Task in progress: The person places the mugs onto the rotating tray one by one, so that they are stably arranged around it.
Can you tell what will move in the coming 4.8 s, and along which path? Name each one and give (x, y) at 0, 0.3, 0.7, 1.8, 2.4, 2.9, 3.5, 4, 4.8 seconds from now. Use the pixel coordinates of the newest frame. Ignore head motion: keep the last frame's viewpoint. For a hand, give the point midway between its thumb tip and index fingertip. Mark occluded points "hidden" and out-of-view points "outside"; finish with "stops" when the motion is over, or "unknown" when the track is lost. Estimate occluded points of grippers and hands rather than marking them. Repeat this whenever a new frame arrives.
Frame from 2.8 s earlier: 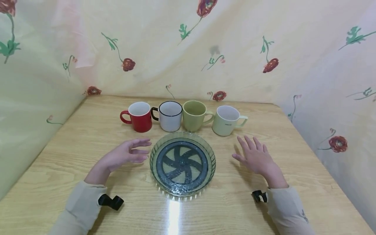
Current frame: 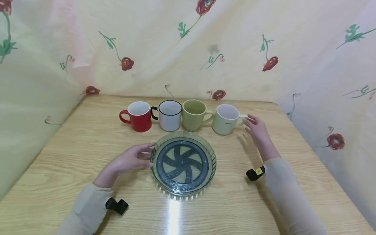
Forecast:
pale mint mug with white interior: (226, 119) (226, 119) (226, 119) (226, 120) (226, 119) (220, 119) (205, 123) (190, 127) (183, 130)
right hand: (252, 116) (248, 114) (249, 116) (250, 118) (252, 117) (247, 117) (232, 119) (217, 121) (210, 124)

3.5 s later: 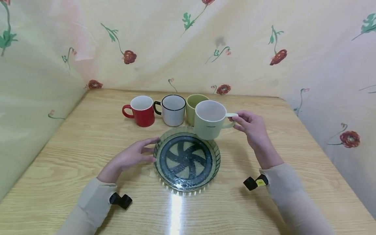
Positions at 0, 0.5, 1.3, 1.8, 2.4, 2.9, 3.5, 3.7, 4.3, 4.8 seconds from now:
pale mint mug with white interior: (210, 119) (194, 123) (187, 127) (184, 129) (184, 133) (186, 133) (185, 133) (184, 133) (181, 133) (181, 134)
right hand: (238, 116) (222, 117) (214, 120) (211, 122) (211, 125) (212, 126) (212, 124) (210, 123) (206, 121) (212, 116)

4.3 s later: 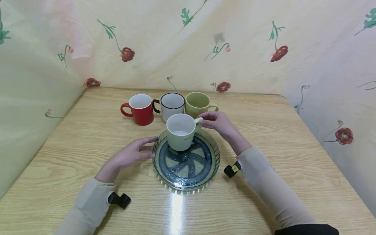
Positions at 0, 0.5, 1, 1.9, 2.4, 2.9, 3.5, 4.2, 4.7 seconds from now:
olive green mug: (197, 105) (197, 105) (197, 105) (197, 105) (197, 106) (197, 106) (198, 107) (205, 110) (216, 112)
right hand: (205, 119) (211, 114) (221, 104) (221, 106) (221, 106) (219, 107) (220, 108) (229, 110) (241, 113)

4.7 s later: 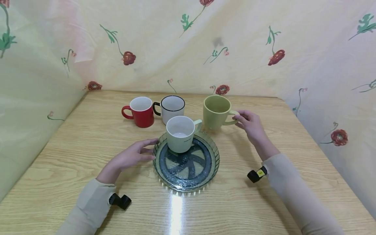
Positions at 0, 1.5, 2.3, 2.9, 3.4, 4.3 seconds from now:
olive green mug: (216, 112) (210, 124) (202, 123) (195, 122) (190, 121) (190, 123)
right hand: (240, 114) (236, 126) (228, 124) (221, 123) (216, 123) (217, 125)

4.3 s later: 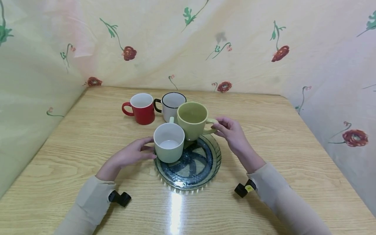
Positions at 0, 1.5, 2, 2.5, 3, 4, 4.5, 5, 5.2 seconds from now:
right hand: (219, 123) (218, 126) (216, 122) (214, 121) (214, 121) (215, 122) (219, 124) (218, 133) (218, 133)

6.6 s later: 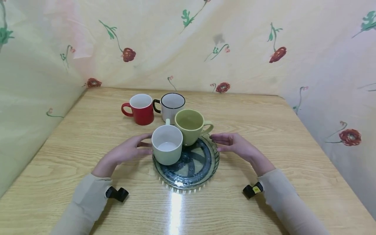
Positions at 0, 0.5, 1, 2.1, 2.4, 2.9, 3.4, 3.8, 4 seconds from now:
left hand: (160, 142) (149, 129) (128, 105) (134, 104) (137, 107) (134, 108) (135, 112) (133, 108) (132, 105)

